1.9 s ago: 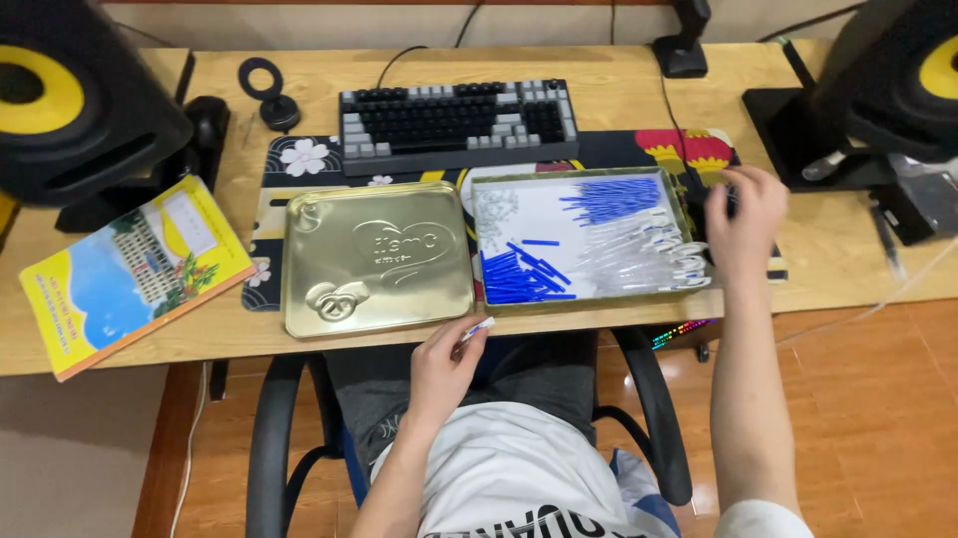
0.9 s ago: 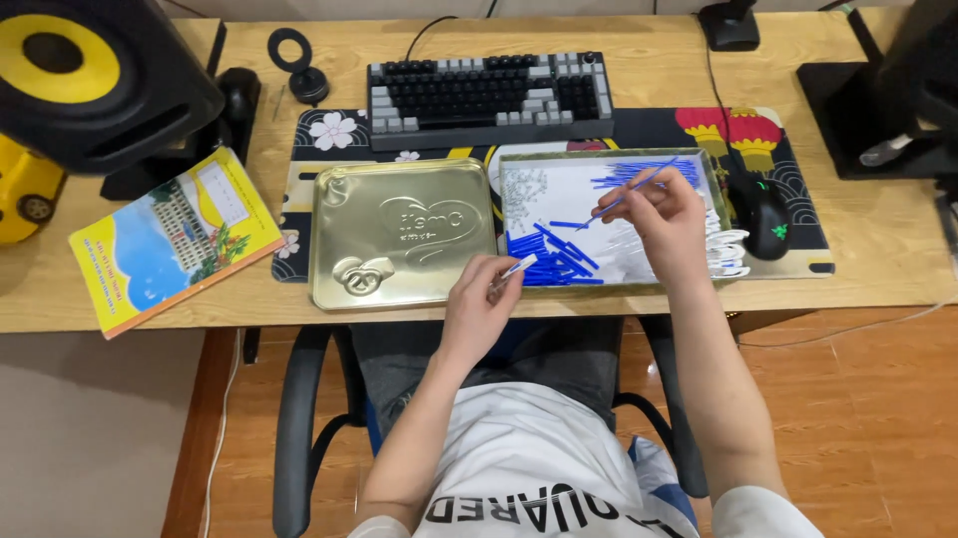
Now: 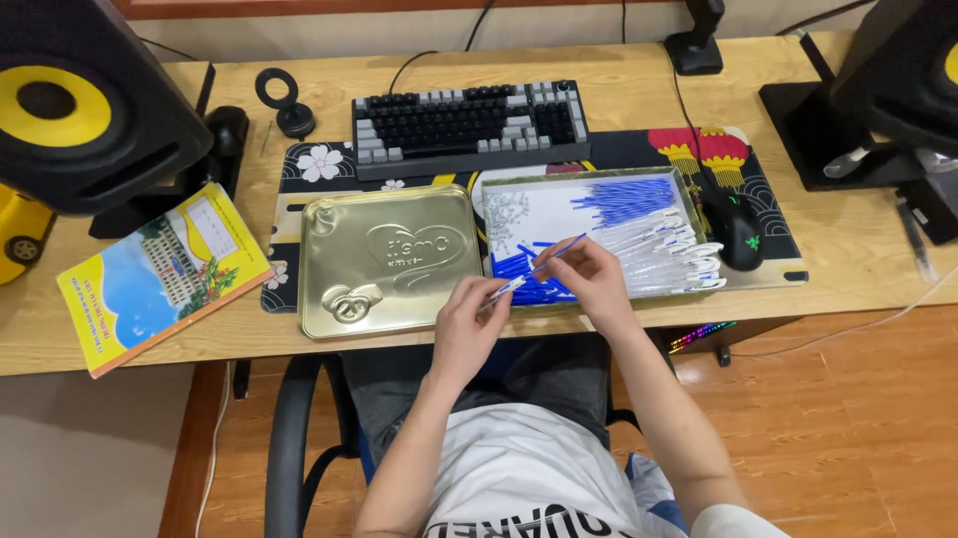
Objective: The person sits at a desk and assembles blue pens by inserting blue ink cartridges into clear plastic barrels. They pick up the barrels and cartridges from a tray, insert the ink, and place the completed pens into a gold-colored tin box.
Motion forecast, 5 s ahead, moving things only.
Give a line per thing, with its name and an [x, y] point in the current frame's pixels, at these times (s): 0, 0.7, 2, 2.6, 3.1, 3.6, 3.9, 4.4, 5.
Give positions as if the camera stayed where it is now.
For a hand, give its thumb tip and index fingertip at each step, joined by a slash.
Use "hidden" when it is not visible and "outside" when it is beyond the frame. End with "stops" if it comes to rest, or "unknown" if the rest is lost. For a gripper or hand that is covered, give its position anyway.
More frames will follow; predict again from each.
clear pen barrel with white clip: [504, 291] [483, 286] [483, 289] [463, 294] [464, 294] [452, 258] [460, 261] [452, 260] [460, 265]
left hand: [508, 297]/[509, 285] [490, 290]/[489, 281] [490, 293]/[489, 280] [471, 297]/[472, 287] [472, 298]/[473, 290] [457, 264]/[455, 253] [466, 266]/[462, 257] [458, 266]/[456, 258] [461, 273]/[464, 260]
right hand: [547, 262]/[549, 256] [568, 218]/[574, 204] [555, 209]/[544, 188] [718, 227]/[737, 191] [731, 234]/[749, 207] [784, 214]/[810, 194] [640, 191]/[638, 176] [529, 219]/[524, 211] [558, 238]/[541, 222]

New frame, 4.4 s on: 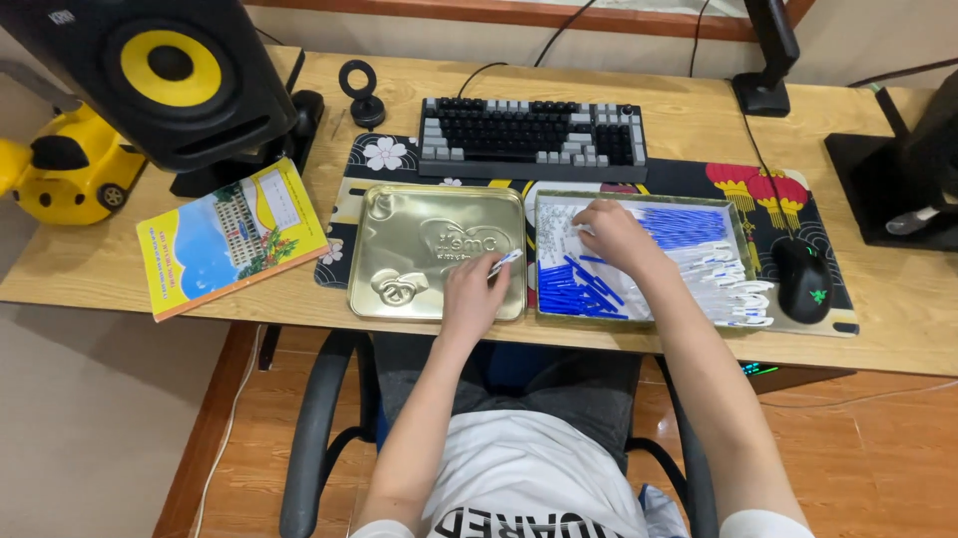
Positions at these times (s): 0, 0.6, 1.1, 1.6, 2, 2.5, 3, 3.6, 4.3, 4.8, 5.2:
clear pen barrel with white clip: [503, 262] [513, 267] [559, 306] [563, 314] [560, 317] [567, 320] [560, 326] [571, 325] [590, 336] [539, 270] [555, 282]
blue pen plunger: hidden [606, 246] [606, 295] [605, 302] [603, 306] [602, 312] [602, 314] hidden hidden hidden hidden
left hand: [509, 268]/[507, 260] [513, 274]/[518, 262] [556, 315]/[572, 292] [561, 321]/[580, 300] [559, 325]/[577, 306] [561, 328]/[582, 308] [563, 331]/[579, 305] [563, 331]/[576, 318] [580, 344]/[593, 332] [538, 278]/[540, 262] [553, 293]/[553, 275]
right hand: [581, 234]/[576, 226] [610, 255]/[596, 237] [602, 303]/[601, 291] [600, 306]/[601, 298] [597, 311]/[598, 303] [591, 319]/[595, 311] [588, 326]/[593, 302] [630, 304]/[632, 259] [572, 346]/[567, 280] [610, 314]/[590, 305] [592, 316]/[584, 278]

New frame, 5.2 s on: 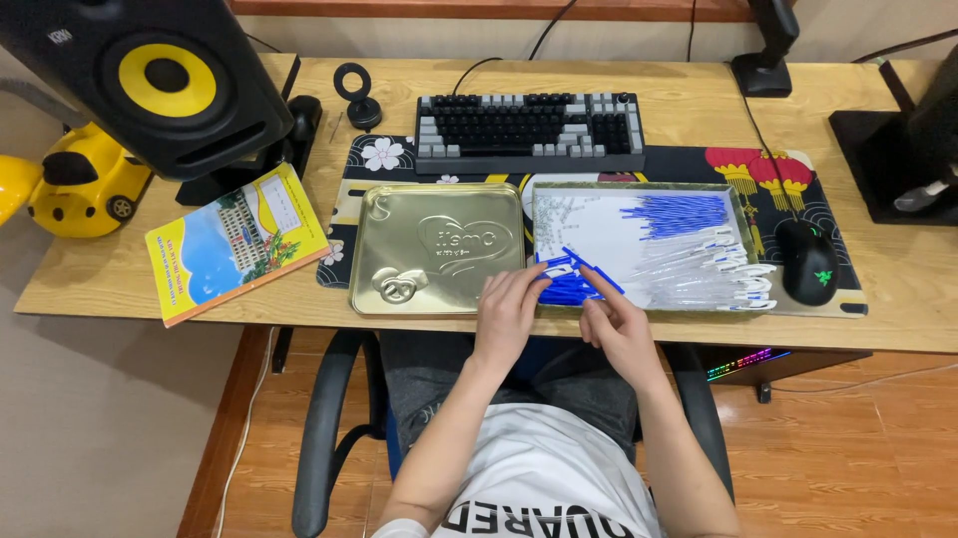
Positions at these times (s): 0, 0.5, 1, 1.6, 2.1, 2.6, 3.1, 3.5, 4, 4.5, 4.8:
clear pen barrel with white clip: [551, 272] [542, 271] [455, 243] [488, 273] [469, 248] [388, 219] [368, 203] [371, 200] [363, 223] stops
blue pen plunger: hidden [566, 263] [473, 224] [484, 226] [493, 228] [400, 204] [385, 195] [373, 188] stops
left hand: [549, 283]/[548, 265] [545, 280]/[535, 266] [461, 248]/[446, 248] [503, 271]/[492, 263] [475, 256]/[460, 251] [398, 226]/[379, 227] [362, 223]/[356, 205] [385, 204]/[354, 200] [473, 379]/[462, 350] [464, 373]/[440, 334] [464, 374]/[440, 335]
right hand: [589, 304]/[580, 267] [584, 310]/[574, 271] [577, 323]/[560, 324] [480, 237]/[488, 180] [505, 343]/[494, 352] [550, 399]/[536, 403] [553, 409]/[539, 411] [558, 409]/[544, 408] [645, 348]/[649, 346] [640, 358]/[638, 336] [640, 358]/[638, 349]

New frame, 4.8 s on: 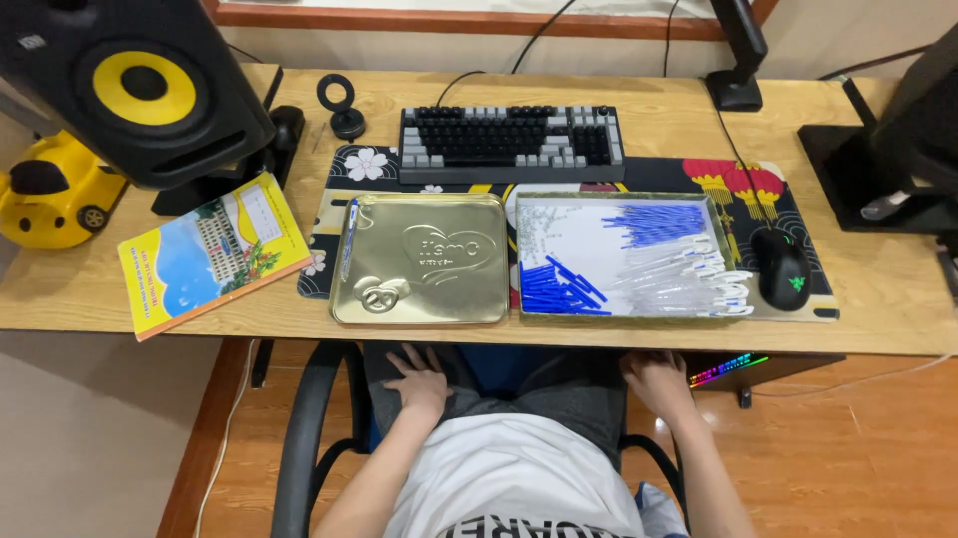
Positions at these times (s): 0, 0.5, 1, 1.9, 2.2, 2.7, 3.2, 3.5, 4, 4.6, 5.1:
clear pen barrel with white clip: hidden hidden hidden [441, 322] [481, 329] [482, 330] [525, 337] [542, 357] [538, 350] stops
left hand: [450, 391]/[426, 351] [452, 389]/[427, 351] [453, 391]/[427, 352] [478, 323]/[506, 320] [508, 339]/[534, 343] [510, 343]/[532, 350] [524, 355]/[531, 339] [537, 371]/[542, 355] [533, 365]/[537, 349] stops
right hand: [625, 372]/[623, 363] [649, 287]/[646, 269] [643, 282]/[641, 276] [557, 245]/[553, 235] [554, 228]/[547, 222] [564, 221]/[560, 216] [556, 293]/[555, 284] [555, 339]/[554, 328] [556, 334]/[554, 327] [558, 340]/[545, 331] [632, 250]/[625, 247]

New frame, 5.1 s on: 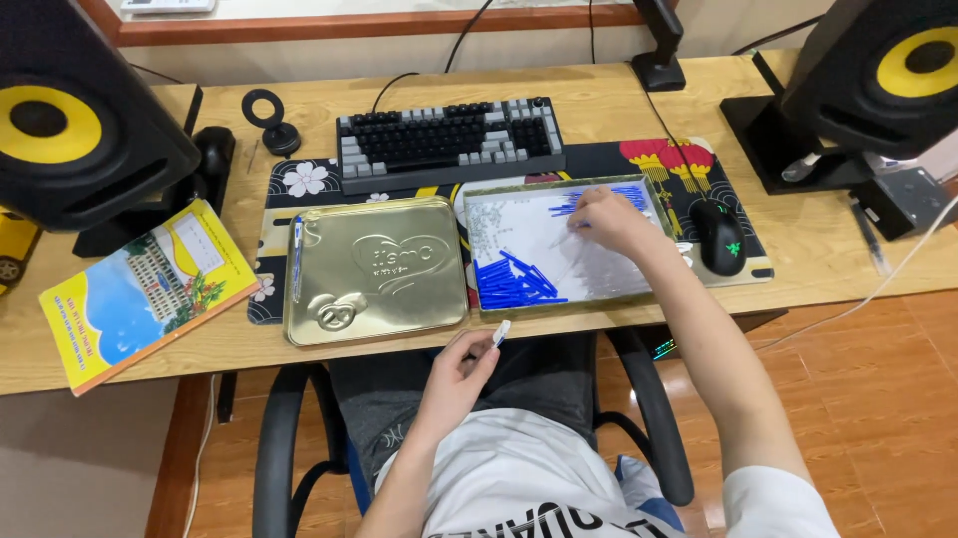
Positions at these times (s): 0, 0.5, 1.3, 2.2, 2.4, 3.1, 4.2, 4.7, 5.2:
clear pen barrel with white clip: [495, 336] [500, 339] [472, 319] [461, 262] [468, 268] [473, 283] stops
thin blue ink cartridge: hidden hidden hidden [599, 199] [575, 252] [543, 247] [535, 253] hidden hidden
left hand: [496, 352]/[499, 338] [498, 352]/[502, 338] [472, 329]/[469, 315] [466, 270]/[464, 255] [474, 276]/[471, 260] [484, 287]/[480, 268] [483, 290]/[480, 273] stops
right hand: [579, 232]/[572, 229] [606, 237]/[593, 234] [569, 223]/[569, 220] [601, 205]/[587, 197] [574, 251]/[571, 239] [543, 248]/[541, 241] [545, 245]/[546, 239] [550, 272]/[545, 264] [539, 276]/[537, 268]

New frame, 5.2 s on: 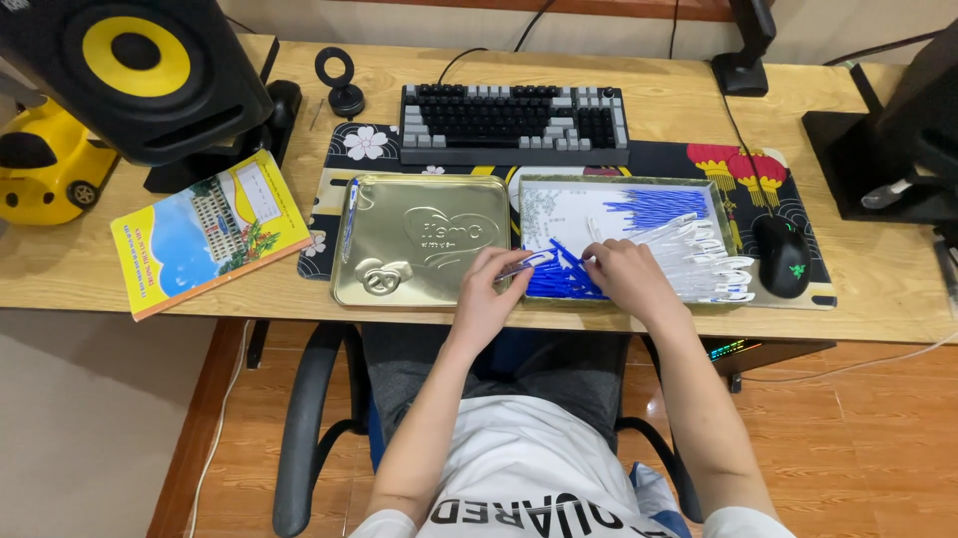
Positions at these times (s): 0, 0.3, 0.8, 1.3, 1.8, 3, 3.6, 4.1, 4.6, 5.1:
clear pen barrel with white clip: [527, 263] [530, 263] [529, 265] [533, 272] [537, 276] [536, 279] [541, 293] [529, 272] [533, 274] [515, 261]
blue pen plunger: hidden hidden [581, 263] [606, 249] [607, 248] [573, 271] hidden hidden hidden hidden
left hand: [529, 275]/[530, 255] [530, 275]/[532, 255] [531, 277]/[533, 257] [535, 283]/[537, 264] [542, 285]/[542, 267] [539, 287]/[540, 272] [550, 296]/[555, 285] [526, 280]/[530, 262] [529, 282]/[532, 268] [513, 269]/[512, 253]
right hand: [589, 265]/[587, 257] [591, 278]/[584, 258] [588, 275]/[582, 258] [603, 258]/[600, 242] [598, 252]/[600, 242] [558, 285]/[562, 253] [554, 286]/[552, 227] [606, 275]/[585, 280] [603, 276]/[582, 283] [587, 280]/[568, 287]

